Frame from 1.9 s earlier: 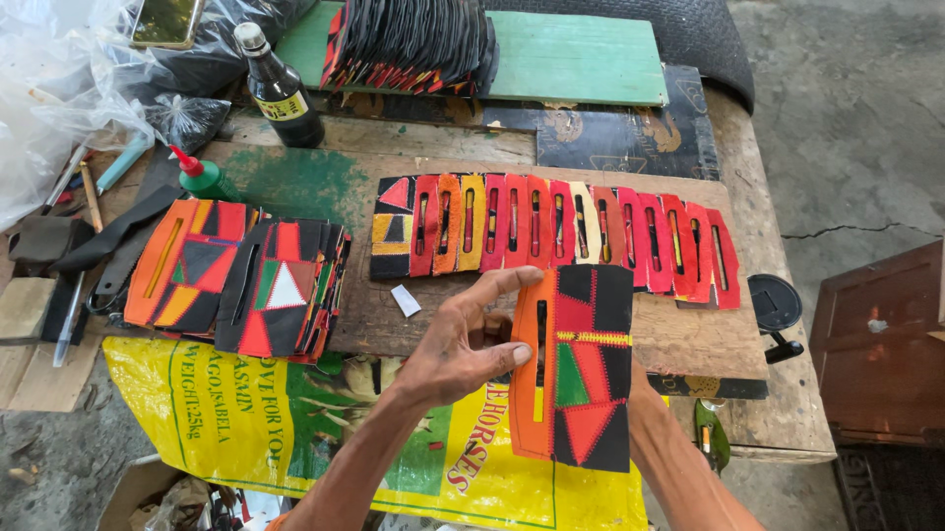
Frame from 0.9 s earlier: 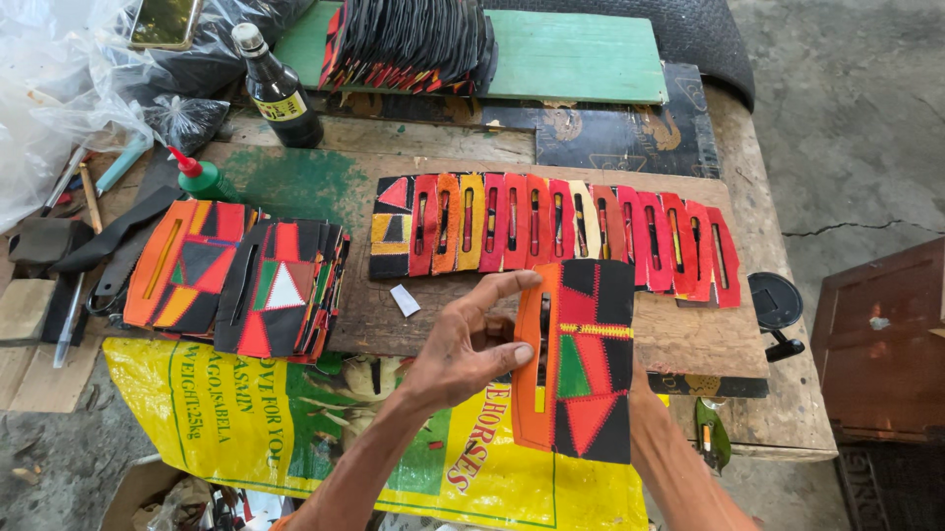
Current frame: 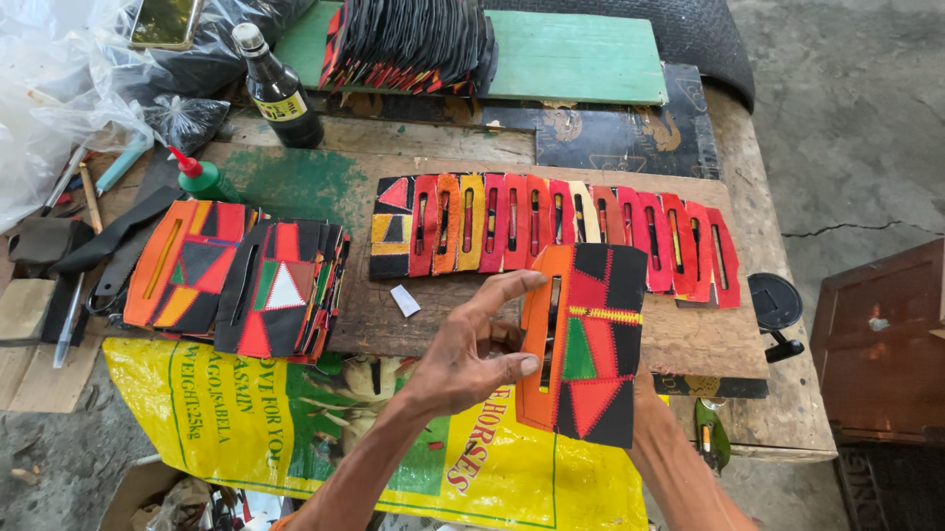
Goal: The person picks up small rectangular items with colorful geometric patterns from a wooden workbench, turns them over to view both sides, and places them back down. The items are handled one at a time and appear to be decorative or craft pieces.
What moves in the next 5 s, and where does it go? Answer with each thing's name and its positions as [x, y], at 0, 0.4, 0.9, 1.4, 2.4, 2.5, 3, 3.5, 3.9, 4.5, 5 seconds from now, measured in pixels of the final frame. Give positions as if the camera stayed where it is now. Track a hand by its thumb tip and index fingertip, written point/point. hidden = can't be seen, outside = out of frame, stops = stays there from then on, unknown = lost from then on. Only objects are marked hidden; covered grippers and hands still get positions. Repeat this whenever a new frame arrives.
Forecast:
patchwork panel with orange slotted strip: [580, 344] [580, 343] [578, 331] [586, 327] [584, 314] [584, 315] [587, 318] [589, 324] [592, 327] [598, 311] [598, 311]
left hand: [538, 369]/[541, 284] [540, 367]/[542, 279] [539, 352]/[535, 269] [547, 368]/[546, 277] [546, 365]/[542, 266] [546, 365]/[541, 267] [546, 366]/[544, 265] [548, 372]/[545, 270] [545, 374]/[547, 273] [550, 371]/[551, 279] [552, 370]/[554, 274]
right hand: [591, 299]/[558, 281] [591, 300]/[559, 280] [601, 321]/[571, 304] [590, 307]/[561, 287] [592, 321]/[569, 302] [598, 318]/[573, 299] [599, 310]/[571, 292] [602, 297]/[571, 274] [604, 298]/[570, 273] [602, 308]/[577, 294] [611, 313]/[578, 302]

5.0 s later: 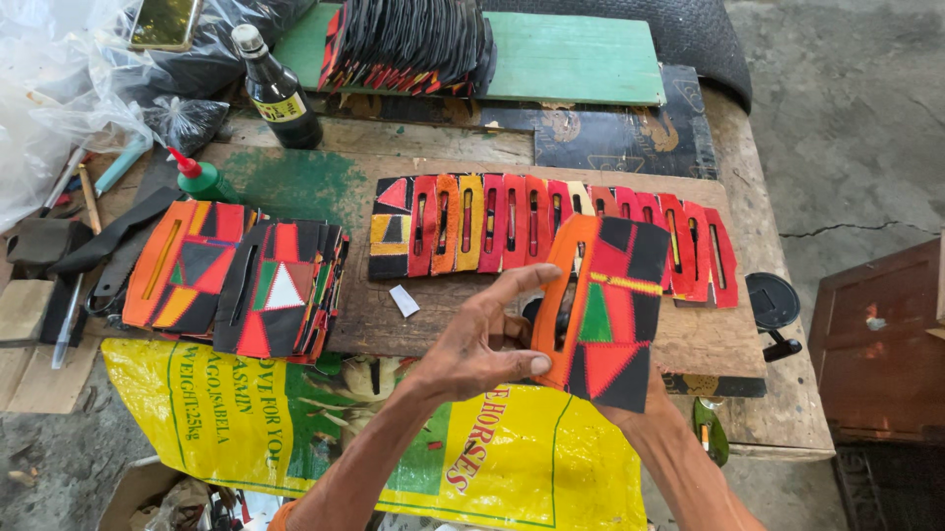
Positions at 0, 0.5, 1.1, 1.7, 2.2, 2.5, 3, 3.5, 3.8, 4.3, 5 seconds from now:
patchwork panel with orange slotted strip: [598, 311] [601, 309] [613, 319] [630, 324] [631, 326] [637, 334] [639, 332] [626, 382] [623, 379] [613, 405] [603, 413]
left hand: [552, 371]/[554, 275] [550, 370]/[556, 269] [555, 376]/[563, 269] [554, 382]/[577, 273] [548, 383]/[583, 278] [544, 343]/[546, 274] [545, 338]/[545, 311] [550, 343]/[544, 300] [550, 340]/[541, 297] [564, 352]/[566, 302] [585, 360]/[594, 313]
right hand: [611, 314]/[578, 303] [595, 323]/[565, 306] [607, 310]/[580, 294] [608, 300]/[587, 283] [613, 308]/[594, 283] [603, 323]/[588, 294] [596, 348]/[605, 312] [627, 374]/[618, 347] [625, 374]/[606, 355] [618, 350]/[599, 334] [623, 353]/[604, 336]

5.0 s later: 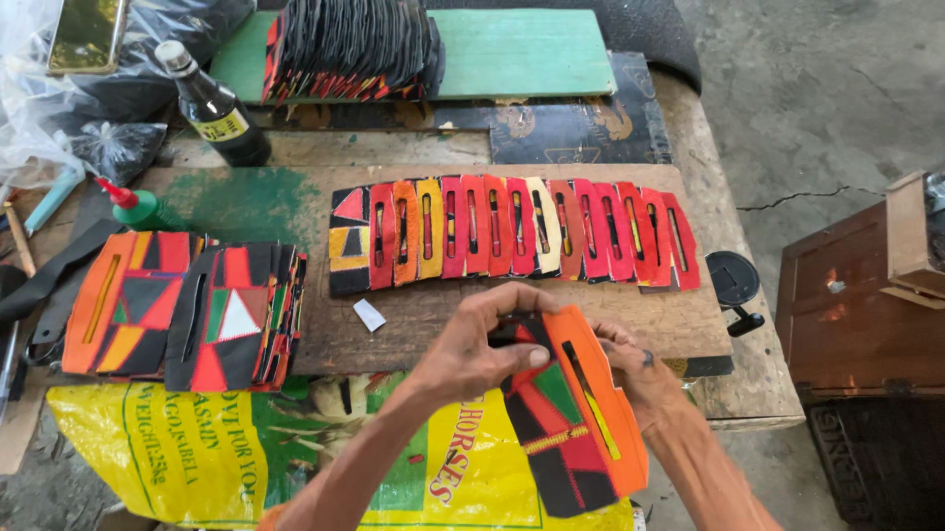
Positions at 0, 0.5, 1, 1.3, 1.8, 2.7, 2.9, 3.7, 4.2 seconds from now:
patchwork panel with orange slotted strip: [570, 412] [582, 416] [640, 123] [702, 94] [645, 147] stops
black patchwork panel with white triangle: [222, 317] [222, 317] [222, 317] [222, 317] [222, 317] [222, 317] [222, 317] [219, 310] [276, 265]
small black dauber: hidden hidden [683, 320] [685, 336] [707, 315] [701, 278] [615, 300] hidden hidden
left hand: [544, 363]/[550, 314] [567, 359]/[543, 332] [620, 103]/[629, 83] [719, 83]/[709, 73] [647, 178]/[645, 178] [399, 231]/[394, 211] [230, 239]/[213, 210] [244, 290]/[249, 225] [203, 247]/[186, 218]
right hand: [586, 350]/[568, 333] [621, 350]/[589, 330] [692, 328]/[693, 317] [691, 342]/[691, 332] [716, 321]/[713, 317] [703, 285]/[701, 282] [625, 304]/[623, 294] [500, 315]/[493, 312] [510, 316]/[503, 311]

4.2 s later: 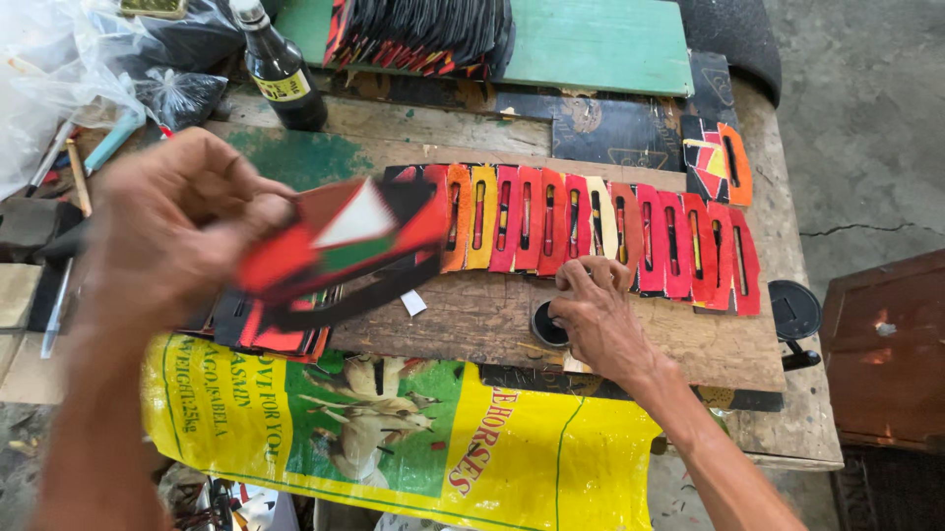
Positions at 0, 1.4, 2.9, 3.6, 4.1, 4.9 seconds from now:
black patchwork panel with white triangle: [343, 251] [538, 357] [545, 351] [553, 338] [556, 308] [559, 303]
left hand: [281, 229]/[269, 198] [541, 372]/[538, 316] [547, 369]/[545, 309] [554, 354]/[547, 294] [556, 351]/[551, 291] [562, 355]/[554, 277]
right hand: [563, 324]/[557, 319] [592, 318]/[581, 307] [594, 327]/[581, 312] [599, 330]/[585, 313] [598, 343]/[585, 330] [597, 341]/[577, 328]

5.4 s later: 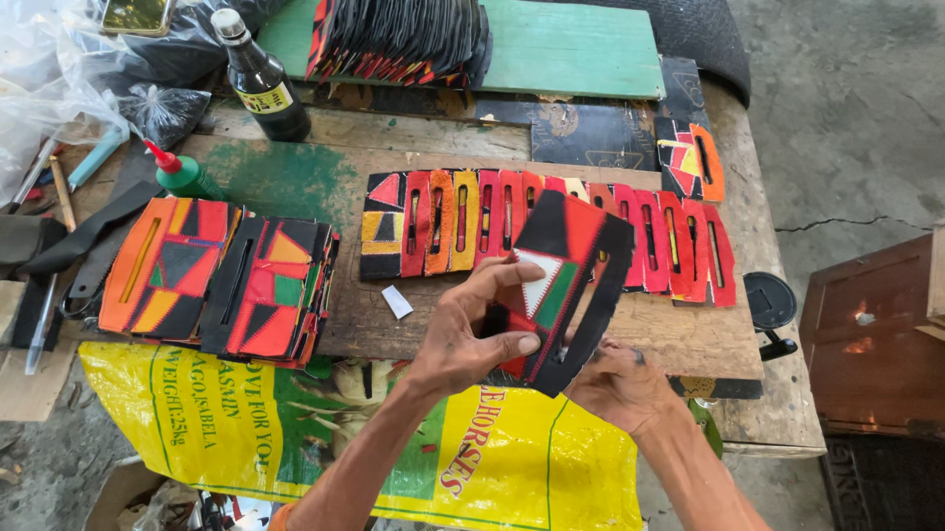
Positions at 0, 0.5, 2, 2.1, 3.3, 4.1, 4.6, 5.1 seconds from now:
black patchwork panel with white triangle: [561, 292] [572, 299] [536, 266] [535, 277] [595, 363] stops
small black dauber: hidden hidden [605, 331] [639, 318] hidden hidden hidden hidden
left hand: [539, 348]/[538, 280] [509, 345]/[520, 298] [497, 290]/[474, 237] [497, 297]/[479, 234] [543, 361]/[548, 287] stops
right hand: [581, 364]/[565, 333] [636, 313]/[618, 305] [618, 335]/[618, 327] [649, 325]/[646, 319] [579, 333]/[566, 323] stops

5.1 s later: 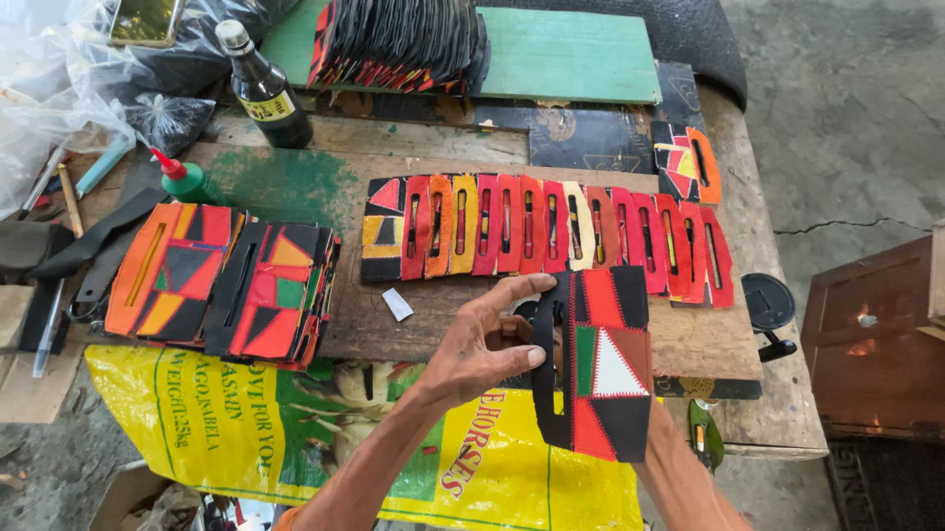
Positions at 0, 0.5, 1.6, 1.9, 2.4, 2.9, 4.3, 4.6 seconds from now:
black patchwork panel with white triangle: [592, 363] [588, 368] [590, 365] [588, 369] [586, 363] [585, 367] [594, 317] [603, 326]
left hand: [542, 360]/[550, 286] [536, 364]/[550, 287] [539, 363]/[550, 285] [539, 362]/[550, 286] [540, 359]/[548, 279] [539, 361]/[551, 278] [548, 359]/[546, 281] [550, 381]/[554, 285]

